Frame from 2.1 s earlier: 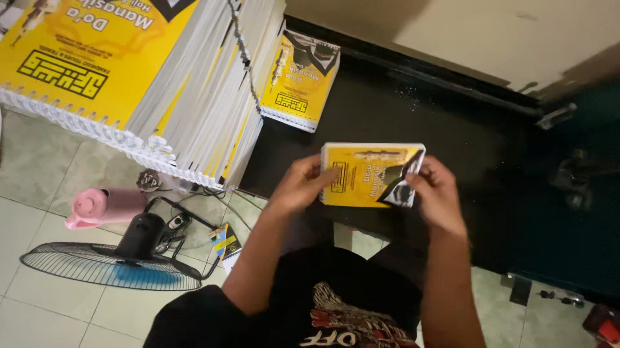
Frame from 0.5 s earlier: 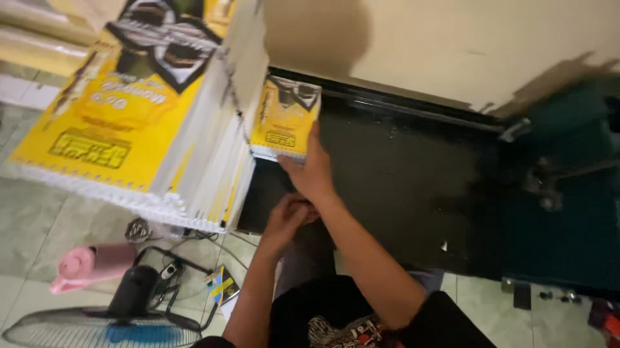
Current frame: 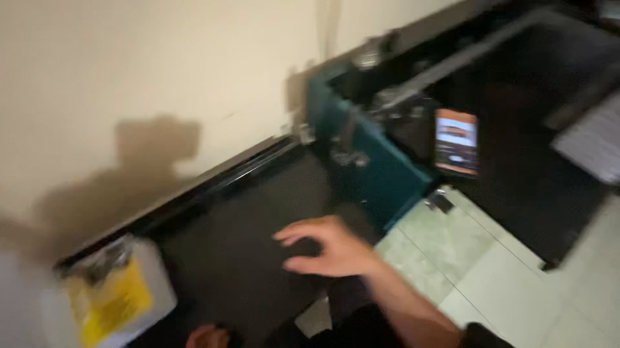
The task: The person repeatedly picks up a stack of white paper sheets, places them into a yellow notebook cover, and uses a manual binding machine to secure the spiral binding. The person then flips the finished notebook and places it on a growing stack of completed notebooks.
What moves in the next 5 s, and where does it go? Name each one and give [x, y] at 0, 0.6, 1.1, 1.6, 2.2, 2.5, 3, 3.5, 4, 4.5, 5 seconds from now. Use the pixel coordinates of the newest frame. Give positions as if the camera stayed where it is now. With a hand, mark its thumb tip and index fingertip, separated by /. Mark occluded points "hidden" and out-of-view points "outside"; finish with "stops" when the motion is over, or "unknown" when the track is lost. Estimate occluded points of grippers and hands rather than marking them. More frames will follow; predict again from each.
spiral notebook with yellow cover and white pages: hidden outside outside [542, 197] [298, 286] [301, 286] [308, 310] [309, 301] [320, 342] outside outside
left hand: [200, 281]/[208, 272] [240, 228]/[256, 241] unknown
right hand: [289, 273]/[279, 245] outside outside outside [323, 287]/[313, 260] [315, 288]/[310, 270] [313, 312]/[307, 300] [315, 304]/[312, 293] [331, 331]/[321, 323] [329, 345]/[321, 339] outside/[324, 342]

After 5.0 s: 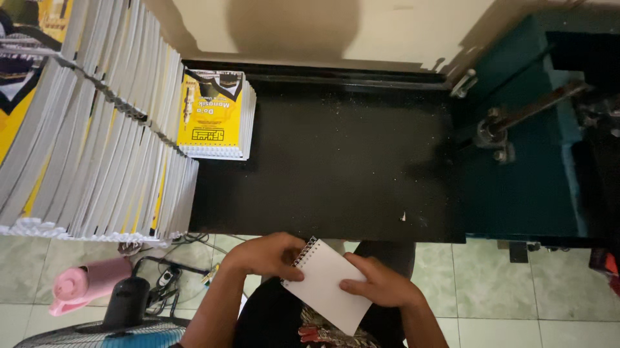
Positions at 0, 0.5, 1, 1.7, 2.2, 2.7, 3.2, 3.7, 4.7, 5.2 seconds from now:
spiral notebook with yellow cover and white pages: [328, 286] [338, 278] [350, 185] [333, 129] [334, 117] [334, 119] [333, 120] [335, 130] [374, 195] [381, 204]
left hand: [301, 283]/[301, 273] [308, 266]/[316, 256] [312, 204]/[297, 173] [325, 169]/[321, 150] [328, 154]/[322, 136] [326, 153]/[322, 135] [327, 156]/[319, 132] [330, 166]/[312, 129] [324, 240]/[329, 215] [299, 204]/[293, 201]
right hand: [342, 291]/[337, 279] [353, 286]/[348, 265] [356, 204]/[364, 190] [341, 173]/[346, 147] [339, 159]/[345, 136] [339, 156]/[345, 135] [339, 158]/[346, 134] [341, 166]/[368, 140] [355, 246]/[378, 172] [379, 251]/[374, 188]

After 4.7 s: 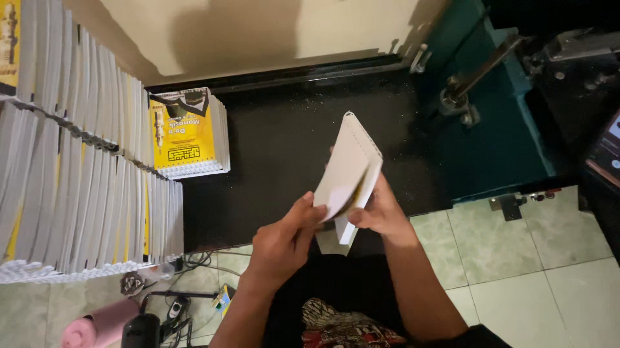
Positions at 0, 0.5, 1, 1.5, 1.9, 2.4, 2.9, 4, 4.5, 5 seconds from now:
spiral notebook with yellow cover and white pages: [351, 176] [359, 179] [342, 201] [318, 197] [306, 181] [302, 176] [308, 176] [275, 184] [311, 219] [180, 129]
left hand: [312, 229]/[310, 202] [276, 195]/[269, 193] [314, 191]/[325, 163] [312, 185]/[305, 159] [307, 179]/[300, 165] [305, 179]/[298, 168] [317, 181]/[309, 169] [271, 169]/[272, 164] [311, 247]/[333, 197] [239, 137]/[182, 112]
right hand: [343, 228]/[352, 154] [366, 228]/[351, 170] [369, 244]/[330, 202] [348, 217]/[328, 196] [321, 187]/[329, 150] [321, 180]/[325, 168] [326, 174]/[328, 163] [320, 196]/[318, 183] [350, 204]/[345, 200] [349, 174]/[354, 170]

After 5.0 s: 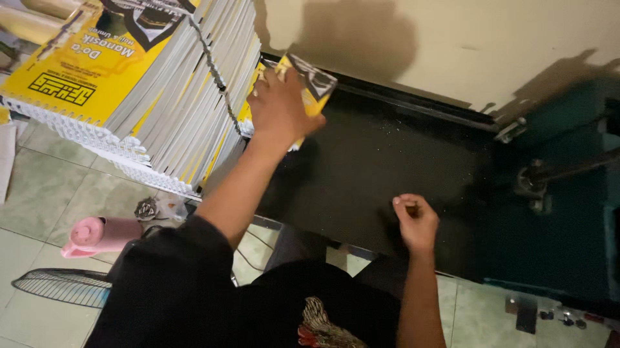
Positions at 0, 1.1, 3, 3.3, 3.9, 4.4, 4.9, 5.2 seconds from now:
spiral notebook with white pages: hidden hidden hidden outside [426, 227] [401, 233] [407, 238] [411, 241]
left hand: [325, 127]/[291, 84] [303, 106]/[282, 79] [445, 252]/[457, 233] [454, 275]/[476, 235] [402, 191]/[407, 177] [395, 203]/[398, 190] [403, 205]/[405, 196] [406, 212]/[409, 200]

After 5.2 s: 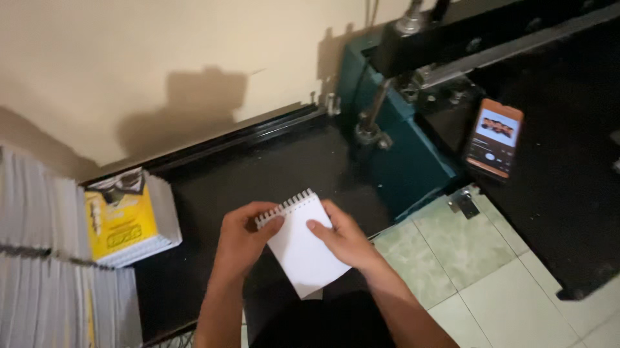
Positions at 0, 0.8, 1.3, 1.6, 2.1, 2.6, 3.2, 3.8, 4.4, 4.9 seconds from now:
spiral notebook with white pages: [305, 244] [303, 232] [302, 233] [299, 237] [297, 235] [290, 238] [285, 240] [291, 238] [285, 242] [286, 240]
left hand: [284, 226]/[281, 214] [264, 224]/[271, 209] [256, 215]/[270, 192] [274, 216]/[280, 201] [279, 218]/[280, 211] [284, 214]/[283, 217] [285, 225]/[285, 216] [284, 213]/[282, 213] [278, 220]/[278, 218] [283, 229]/[283, 209]
right hand: [311, 230]/[308, 220] [317, 218]/[308, 206] [323, 212]/[306, 197] [320, 219]/[305, 205] [315, 218]/[308, 208] [310, 227]/[300, 217] [295, 232]/[289, 223] [293, 228]/[294, 225] [293, 230]/[287, 224] [296, 237]/[294, 225]

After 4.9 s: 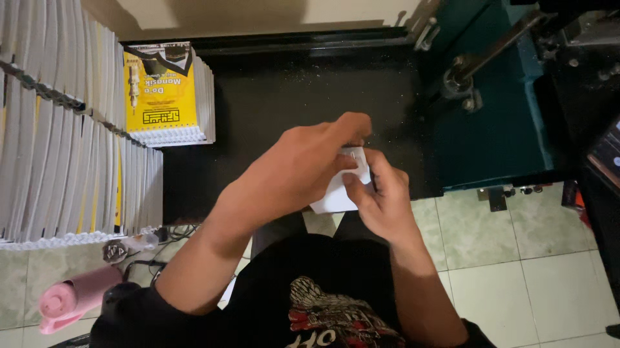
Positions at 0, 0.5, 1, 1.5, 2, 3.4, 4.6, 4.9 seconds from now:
spiral notebook with white pages: [343, 181] [342, 180] [364, 174] [334, 159] [309, 118] [306, 89] [306, 90] [305, 95]
left hand: [349, 168]/[361, 146] [316, 172]/[332, 156] [338, 154]/[346, 131] [307, 127]/[306, 107] [310, 163]/[293, 126] [299, 126]/[293, 108] [305, 131]/[290, 94] [310, 125]/[292, 99]
right hand: [350, 179]/[352, 166] [365, 178]/[367, 169] [386, 165]/[386, 151] [354, 180]/[354, 161] [327, 133]/[331, 123] [323, 123]/[330, 104] [322, 133]/[336, 100] [316, 132]/[336, 106]

